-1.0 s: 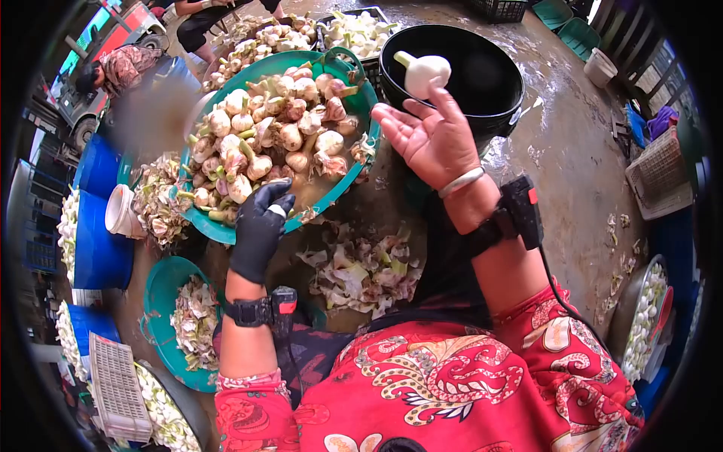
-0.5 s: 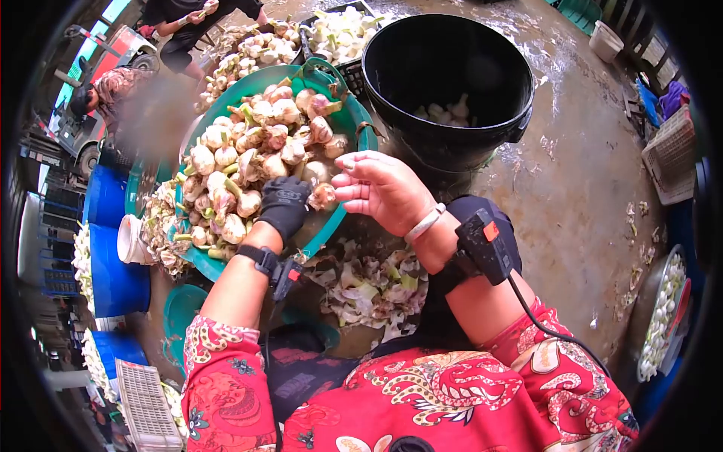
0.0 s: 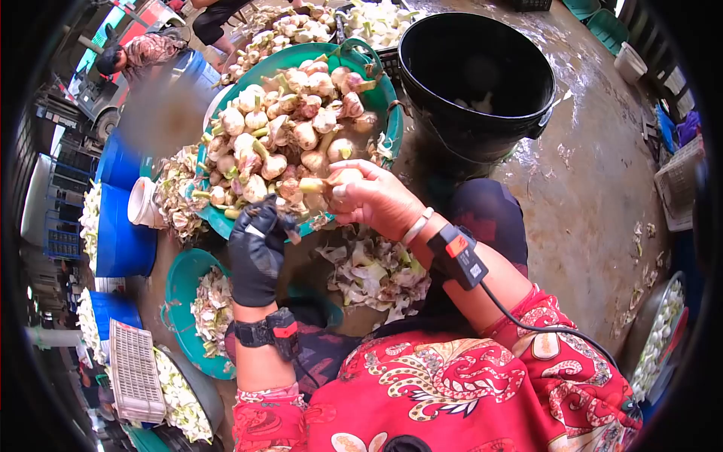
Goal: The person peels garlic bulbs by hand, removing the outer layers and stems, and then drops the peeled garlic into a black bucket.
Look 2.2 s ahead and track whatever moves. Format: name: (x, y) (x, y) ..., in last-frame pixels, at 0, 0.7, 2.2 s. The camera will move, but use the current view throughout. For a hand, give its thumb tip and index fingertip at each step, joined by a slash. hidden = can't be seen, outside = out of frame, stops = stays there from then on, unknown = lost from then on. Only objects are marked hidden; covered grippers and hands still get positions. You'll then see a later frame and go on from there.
pinkish garlic bulb with stem: (342, 186) (311, 238) (332, 253)
small peeling knife: (289, 233) hidden (296, 246)
left hand: (271, 210)/(279, 198) (282, 239)/(286, 220) (296, 253)/(299, 242)
right hand: (341, 189)/(331, 170) (315, 264)/(296, 219) (328, 250)/(317, 259)

